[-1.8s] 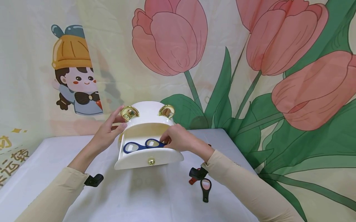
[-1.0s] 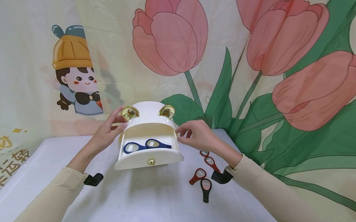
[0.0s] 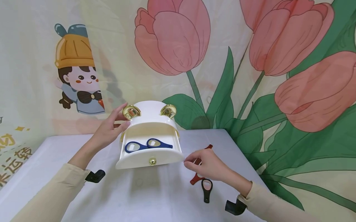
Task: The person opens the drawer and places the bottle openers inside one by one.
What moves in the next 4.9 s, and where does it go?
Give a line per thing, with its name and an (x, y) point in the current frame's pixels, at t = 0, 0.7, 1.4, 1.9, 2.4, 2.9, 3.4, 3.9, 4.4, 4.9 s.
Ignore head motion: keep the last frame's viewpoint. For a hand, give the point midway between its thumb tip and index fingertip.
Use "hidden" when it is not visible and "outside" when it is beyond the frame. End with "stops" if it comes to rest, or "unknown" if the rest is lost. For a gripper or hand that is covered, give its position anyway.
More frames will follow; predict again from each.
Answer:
white half-round drawer with gold knob: (151, 153) (151, 153) (151, 153) (151, 152) (151, 145) (150, 139) (150, 135) (150, 133) stops
right hand: (183, 166) (160, 173) (146, 168) (145, 165) (147, 155) (146, 147) (145, 142) (145, 139) (146, 138) (143, 153)

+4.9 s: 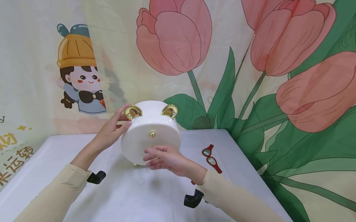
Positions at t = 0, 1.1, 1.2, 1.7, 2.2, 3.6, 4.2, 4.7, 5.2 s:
white rectangular drawer with gold knob: (151, 148) (151, 148) (151, 148) (151, 148) (152, 148) (151, 152) (151, 153) (151, 156) (151, 158)
right hand: (145, 152) (150, 156) (150, 155) (147, 151) (147, 151) (147, 158) (148, 162) (147, 167) (147, 172)

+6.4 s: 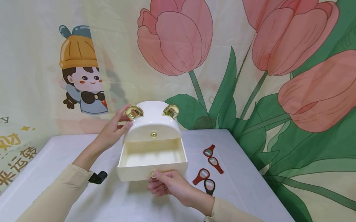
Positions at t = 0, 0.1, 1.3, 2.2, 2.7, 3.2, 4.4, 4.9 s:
right hand: (148, 179) (149, 179) (196, 174) (216, 163) (215, 165) (215, 166) (215, 167) (212, 162)

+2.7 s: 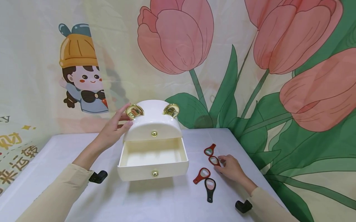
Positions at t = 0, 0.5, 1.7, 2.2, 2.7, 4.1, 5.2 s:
red bottle opener: (216, 162) (215, 162) (215, 163) (213, 159) (208, 151) (162, 148) (146, 155)
right hand: (216, 164) (215, 165) (216, 166) (213, 162) (208, 153) (162, 151) (146, 158)

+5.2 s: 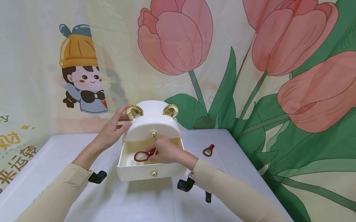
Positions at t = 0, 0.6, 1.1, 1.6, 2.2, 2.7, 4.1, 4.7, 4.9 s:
right hand: (145, 158) (145, 161) (144, 161) (147, 157) (177, 147) (202, 145) (209, 150) (209, 155) (209, 155)

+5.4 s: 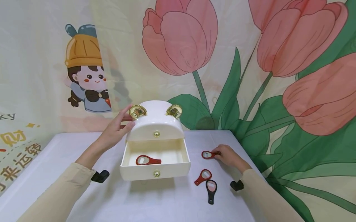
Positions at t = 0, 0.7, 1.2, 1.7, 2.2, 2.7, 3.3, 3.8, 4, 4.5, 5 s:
red bottle opener: (210, 155) (207, 147) (199, 143) (187, 145) (176, 148) (169, 151) (166, 156) (165, 158) stops
right hand: (212, 156) (210, 149) (203, 145) (192, 147) (180, 150) (172, 152) (169, 157) (167, 159) (167, 160) (166, 161) (167, 158)

